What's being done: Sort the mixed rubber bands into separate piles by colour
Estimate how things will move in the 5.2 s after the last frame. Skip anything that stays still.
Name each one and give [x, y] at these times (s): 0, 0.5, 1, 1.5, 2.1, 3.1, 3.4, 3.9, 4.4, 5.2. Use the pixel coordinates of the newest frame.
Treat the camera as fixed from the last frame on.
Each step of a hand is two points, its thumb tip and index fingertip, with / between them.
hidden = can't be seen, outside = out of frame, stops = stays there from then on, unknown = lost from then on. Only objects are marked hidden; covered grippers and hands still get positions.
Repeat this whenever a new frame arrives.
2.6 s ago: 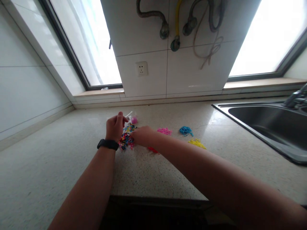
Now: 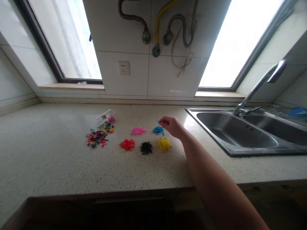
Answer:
blue rubber band: [158, 122] [158, 122] [158, 120] [158, 122] [159, 121] [161, 128] hidden hidden hidden hidden
right hand: [160, 123]/[159, 124] [160, 124]/[159, 124] [159, 122]/[158, 123] [158, 122]/[159, 122] [158, 122]/[160, 121] [162, 129]/[161, 128] [163, 129]/[162, 129] [163, 126]/[162, 127] stops

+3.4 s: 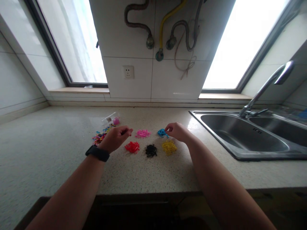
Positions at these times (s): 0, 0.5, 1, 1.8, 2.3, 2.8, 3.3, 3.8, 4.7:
yellow rubber band: hidden hidden hidden hidden hidden [117, 130] [128, 125] [138, 132] [145, 138]
left hand: [132, 131]/[129, 137] [130, 129]/[128, 136] [117, 118]/[123, 128] [115, 128]/[114, 129] [116, 129]/[116, 128] [117, 127]/[117, 128] [128, 125]/[127, 125] [138, 134]/[137, 131] [143, 140]/[144, 137]

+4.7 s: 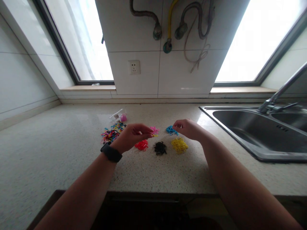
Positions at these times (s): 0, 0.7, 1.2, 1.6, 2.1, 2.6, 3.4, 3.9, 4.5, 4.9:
yellow rubber band: [154, 135] [172, 142] hidden hidden hidden hidden hidden hidden hidden hidden
yellow rubber band: hidden hidden hidden hidden hidden hidden hidden [137, 124] [166, 124] [159, 133]
yellow rubber band: hidden hidden hidden hidden hidden hidden hidden [137, 124] [166, 124] [159, 133]
left hand: [152, 137]/[152, 134] [167, 143]/[170, 142] [175, 139]/[175, 137] [139, 152]/[138, 156] [145, 171]/[138, 172] [146, 173]/[138, 173] [146, 176]/[138, 175] [145, 175]/[138, 174] [143, 163]/[138, 168] [146, 152]/[146, 149]
right hand: [174, 128]/[174, 130] [177, 122]/[176, 123] [177, 122]/[176, 124] [176, 123]/[175, 125] [170, 125]/[168, 126] [135, 129]/[135, 129] [128, 128]/[129, 127] [139, 124]/[138, 125] [167, 127]/[168, 127] [160, 137]/[161, 136]

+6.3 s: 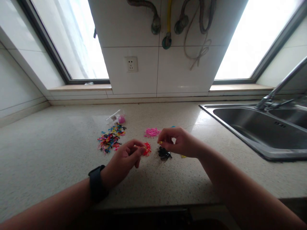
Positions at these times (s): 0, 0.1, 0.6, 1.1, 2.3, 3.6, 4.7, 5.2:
yellow rubber band: [160, 142] [160, 142] [160, 140] [161, 140] [162, 142] [182, 142] hidden hidden
yellow rubber band: [146, 149] [147, 149] [146, 148] [146, 147] [148, 149] [147, 150] [146, 147] [173, 153]
left hand: [146, 147]/[144, 149] [146, 147]/[144, 150] [145, 146]/[143, 153] [144, 145]/[143, 153] [147, 151]/[145, 153] [146, 152]/[143, 155] [145, 148]/[144, 155] [170, 155]/[167, 159]
right hand: [160, 145]/[161, 145] [161, 145]/[161, 145] [161, 144]/[163, 144] [162, 143]/[164, 144] [163, 145]/[165, 144] [187, 144]/[186, 144] [180, 132]/[182, 134] [177, 125]/[178, 128]

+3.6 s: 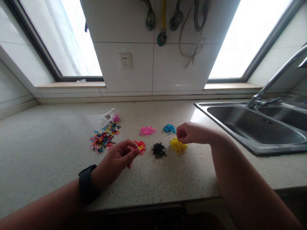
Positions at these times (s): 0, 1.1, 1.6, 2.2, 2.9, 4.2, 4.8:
yellow rubber band: [141, 148] [140, 146] [166, 151] [176, 145] hidden hidden hidden
left hand: [140, 150]/[138, 153] [138, 146]/[138, 153] [164, 153]/[161, 157] [176, 148]/[171, 148] [169, 135]/[162, 138] [116, 124]/[118, 124] [116, 126]/[117, 127]
right hand: [181, 141]/[180, 141] [174, 130]/[177, 132] [172, 123]/[173, 125] [172, 122]/[173, 124] [171, 123]/[172, 125] [170, 125]/[171, 128] [170, 126]/[171, 128]

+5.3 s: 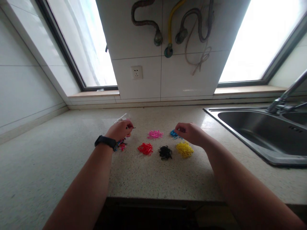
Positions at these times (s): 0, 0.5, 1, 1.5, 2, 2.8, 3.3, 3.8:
black rubber band: [133, 128] [133, 126] [148, 128] [162, 132] [165, 133] [164, 133] stops
left hand: [132, 128]/[132, 129] [132, 127]/[133, 127] [147, 129]/[147, 128] [161, 133]/[162, 134] [162, 133]/[163, 133] [161, 136]/[160, 130] [160, 135]/[158, 132] [158, 133]/[158, 132]

